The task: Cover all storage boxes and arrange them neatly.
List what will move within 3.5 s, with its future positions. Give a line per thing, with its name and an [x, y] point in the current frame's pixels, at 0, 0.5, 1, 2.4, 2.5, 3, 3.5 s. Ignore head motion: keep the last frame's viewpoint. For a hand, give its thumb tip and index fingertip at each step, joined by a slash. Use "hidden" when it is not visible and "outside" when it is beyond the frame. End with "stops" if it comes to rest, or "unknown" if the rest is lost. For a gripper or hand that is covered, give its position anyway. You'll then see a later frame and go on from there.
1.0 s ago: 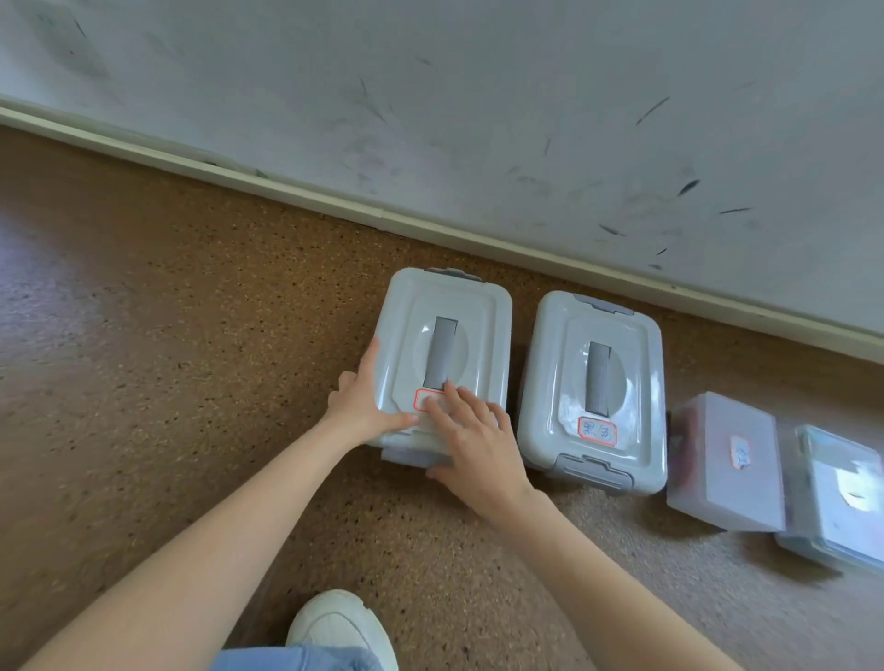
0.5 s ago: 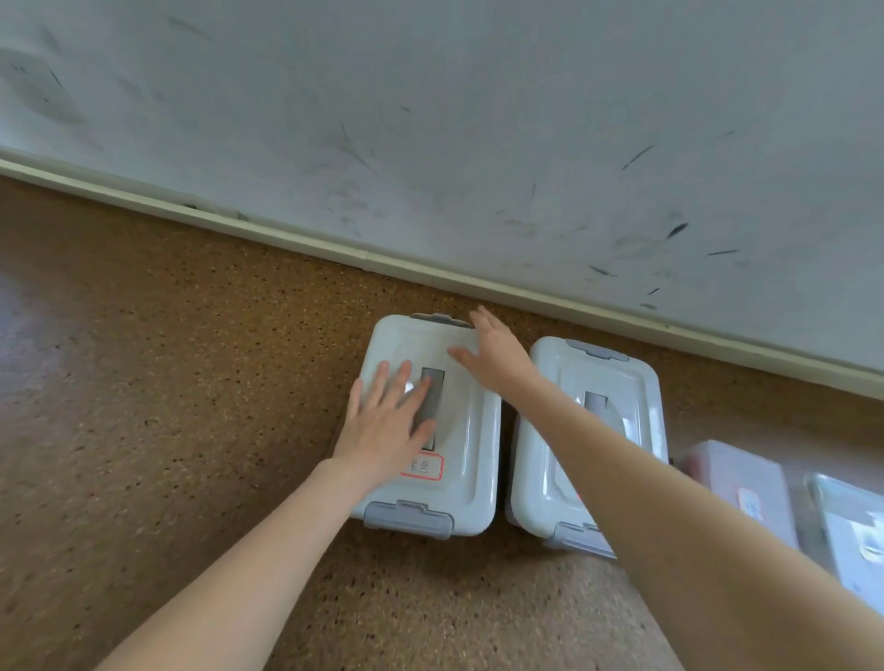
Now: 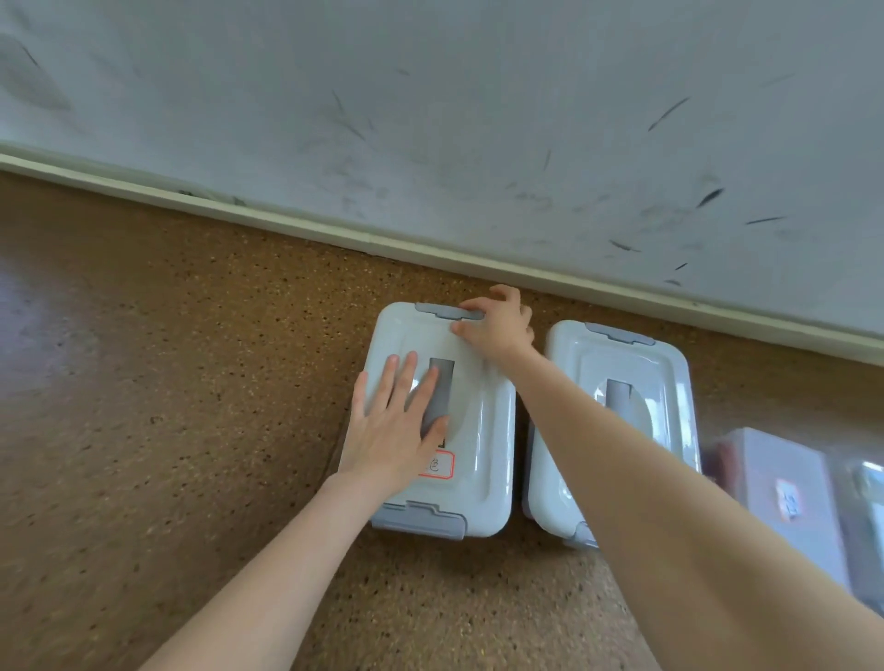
gray storage box with handle and red-edged label: [437, 412] [439, 411] [497, 407] [545, 419] [550, 423] stops
gray storage box with handle and red-edged label: [617, 419] [617, 419] [617, 419] [700, 464] [708, 471] [722, 475] [722, 475]
small clear lidded plastic box: [870, 526] [870, 526] [870, 526] [870, 526] [870, 526] [876, 529] [791, 503]
left hand: [441, 408]/[429, 353] [399, 454]/[374, 385] [459, 445]/[437, 373] [495, 465]/[491, 402] [523, 476]/[517, 417] [840, 529]/[818, 467] [796, 509]/[789, 451]
right hand: [454, 321]/[463, 298] [463, 484]/[508, 421] [547, 483]/[550, 456] [668, 528]/[689, 473] [675, 548]/[693, 482] [882, 567]/outside [829, 550]/[852, 515]

